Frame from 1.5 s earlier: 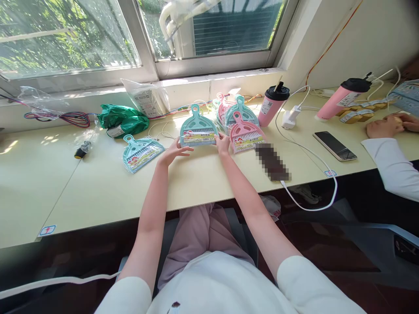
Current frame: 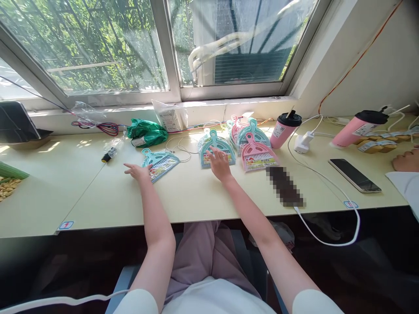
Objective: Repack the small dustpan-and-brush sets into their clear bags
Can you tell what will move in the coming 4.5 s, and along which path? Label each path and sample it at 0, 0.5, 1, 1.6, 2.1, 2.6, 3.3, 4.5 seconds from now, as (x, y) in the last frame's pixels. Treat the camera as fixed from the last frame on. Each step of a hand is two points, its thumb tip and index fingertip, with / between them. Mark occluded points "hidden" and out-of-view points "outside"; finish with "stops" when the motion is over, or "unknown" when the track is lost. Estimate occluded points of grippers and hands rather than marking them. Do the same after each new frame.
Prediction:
teal dustpan: (159, 163) (186, 152) (198, 153) (187, 150) (197, 153) (199, 151) (211, 146) (207, 160)
small teal brush: (158, 162) (186, 153) (197, 154) (187, 149) (197, 152) (199, 151) (210, 146) (206, 163)
colourful paper label card: (162, 167) (183, 165) (198, 165) (192, 154) (200, 161) (203, 160) (213, 153) (213, 184)
clear plastic bag: (160, 165) (185, 156) (198, 157) (189, 152) (198, 158) (200, 157) (167, 155) (167, 155)
left hand: (154, 165)/(136, 158) (180, 150)/(176, 142) (191, 151)/(193, 151) (179, 148)/(183, 148) (187, 149)/(191, 149) (189, 151)/(193, 150) (153, 152)/(138, 150) (203, 152)/(205, 151)
right hand: (215, 159)/(205, 152) (202, 163)/(206, 146) (207, 161)/(202, 152) (201, 167)/(199, 170) (205, 157)/(207, 160) (206, 156)/(211, 158) (215, 153)/(224, 157) (209, 157)/(211, 157)

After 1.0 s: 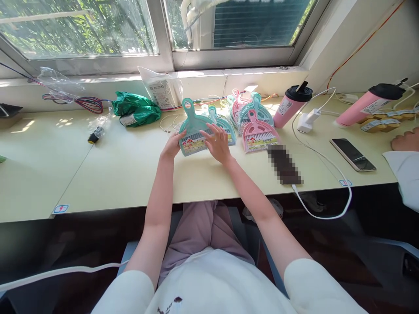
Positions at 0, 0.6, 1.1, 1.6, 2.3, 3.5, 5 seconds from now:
teal dustpan: (196, 131) (183, 128) (195, 132) (197, 129) (210, 123) (206, 139) (197, 138)
small teal brush: (195, 132) (183, 127) (195, 131) (197, 128) (209, 123) (205, 142) (239, 159)
colourful paper label card: (196, 145) (189, 133) (198, 140) (201, 139) (213, 131) (212, 164) (212, 164)
clear plastic bag: (196, 136) (186, 131) (196, 137) (198, 136) (159, 134) stops
left hand: (187, 130)/(190, 130) (174, 127)/(178, 126) (183, 128)/(187, 127) (185, 129)/(190, 128) (145, 131)/(127, 128) (201, 130)/(203, 130) (186, 127)/(187, 129)
right hand: (205, 140)/(200, 131) (198, 147)/(196, 150) (203, 137)/(205, 140) (204, 136)/(209, 137) (214, 131)/(224, 136) (208, 136)/(209, 136) (244, 148)/(246, 149)

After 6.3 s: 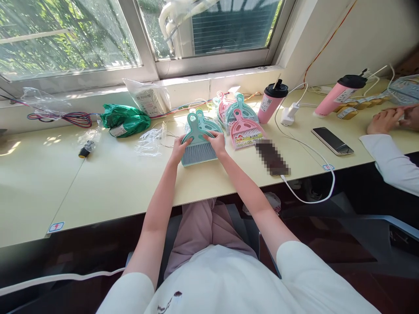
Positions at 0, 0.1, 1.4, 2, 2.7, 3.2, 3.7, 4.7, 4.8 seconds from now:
teal dustpan: (198, 142) (197, 142) (171, 129) (177, 132) (176, 131) (189, 130) (196, 132) (200, 133) (201, 133)
small teal brush: (197, 143) (197, 143) (172, 128) (178, 133) (177, 132) (189, 130) (195, 131) (199, 132) (199, 132)
colourful paper label card: hidden hidden (185, 155) (194, 170) (202, 166) (202, 137) stops
left hand: (194, 138)/(193, 140) (194, 138)/(193, 141) (167, 132)/(164, 129) (172, 134)/(167, 130) (175, 137)/(167, 131) (186, 136)/(179, 128) (198, 144)/(188, 130) (159, 137)/(158, 129) (154, 145)/(156, 137)
right hand: (201, 134)/(202, 132) (203, 135)/(204, 133) (192, 158)/(192, 153) (197, 170)/(192, 166) (204, 169)/(199, 163) (202, 135)/(202, 137) (203, 137)/(210, 140) (204, 139)/(208, 136) (205, 139)/(209, 137)

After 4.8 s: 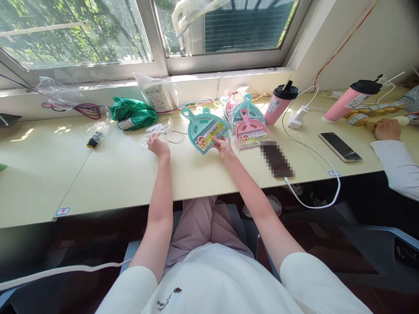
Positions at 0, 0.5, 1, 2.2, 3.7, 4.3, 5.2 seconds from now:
teal dustpan: (206, 131) (201, 139) (198, 143) (206, 127) (207, 127) (205, 127) (208, 126)
small teal brush: (205, 130) (200, 138) (197, 142) (206, 126) (206, 127) (204, 126) (208, 125)
colourful paper label card: (210, 136) (207, 143) (205, 146) (211, 135) (211, 140) (210, 137) (214, 134)
clear plastic bag: (156, 135) (169, 132) (164, 131) (174, 110) (206, 130) (205, 130) (209, 132)
left hand: (160, 140)/(162, 132) (180, 142)/(180, 132) (173, 141)/(175, 140) (186, 124)/(181, 117) (204, 144)/(201, 129) (203, 143)/(200, 132) (203, 136)/(204, 132)
right hand: (210, 137)/(214, 135) (207, 142)/(211, 139) (204, 145)/(208, 141) (211, 134)/(214, 133) (217, 132)/(219, 133) (211, 133)/(215, 128) (215, 133)/(220, 128)

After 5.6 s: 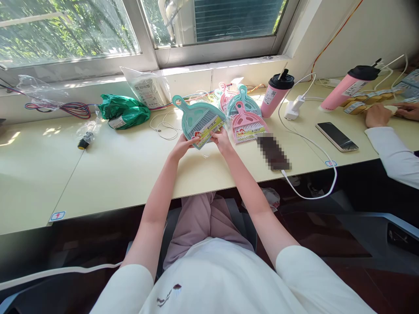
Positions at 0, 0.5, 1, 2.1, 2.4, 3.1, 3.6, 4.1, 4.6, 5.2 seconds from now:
teal dustpan: (200, 122) (200, 122) (200, 124) (201, 124) (193, 123) (180, 131) (186, 129) (187, 132) (196, 121) (193, 121)
small teal brush: (200, 121) (200, 122) (200, 123) (200, 123) (192, 122) (180, 129) (186, 127) (187, 130) (196, 120) (193, 119)
colourful paper label card: (207, 132) (207, 132) (206, 133) (207, 132) (197, 131) (183, 139) (190, 137) (190, 141) (196, 129) (193, 131)
clear plastic bag: (201, 126) (202, 126) (202, 130) (202, 126) (193, 126) (180, 135) (186, 132) (187, 135) (196, 124) (193, 124)
left hand: (201, 139)/(199, 132) (200, 139)/(198, 132) (200, 138)/(197, 131) (201, 140)/(198, 133) (191, 138)/(188, 131) (176, 145)/(174, 134) (184, 146)/(182, 135) (187, 148)/(183, 136) (189, 139)/(184, 124) (188, 131)/(187, 130)
right hand: (208, 128)/(213, 124) (207, 129)/(213, 125) (207, 130)/(212, 128) (207, 128)/(211, 128) (206, 131)/(205, 131) (200, 134)/(199, 136) (205, 126)/(204, 129) (205, 130)/(205, 119) (208, 128)/(207, 125) (206, 129)/(205, 125)

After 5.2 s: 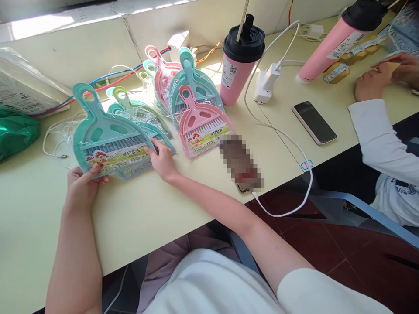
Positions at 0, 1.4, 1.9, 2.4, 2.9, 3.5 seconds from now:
teal dustpan: (111, 141) (115, 145) (132, 147) (127, 172) (127, 137) (114, 102)
small teal brush: (110, 138) (114, 142) (130, 144) (124, 169) (124, 134) (110, 98)
colourful paper label card: (118, 158) (124, 159) (141, 161) (143, 186) hidden hidden
clear plastic bag: (113, 147) (118, 150) (136, 152) (130, 176) (129, 140) (116, 106)
left hand: (104, 164)/(103, 163) (107, 162)/(111, 160) (105, 164)/(113, 176) (119, 196)/(97, 176) (107, 180)/(102, 168) (114, 173)/(119, 165)
right hand: (143, 146)/(142, 136) (132, 149)/(144, 136) (163, 141)/(165, 140) (148, 187)/(142, 167) (131, 163)/(118, 145) (114, 126)/(102, 106)

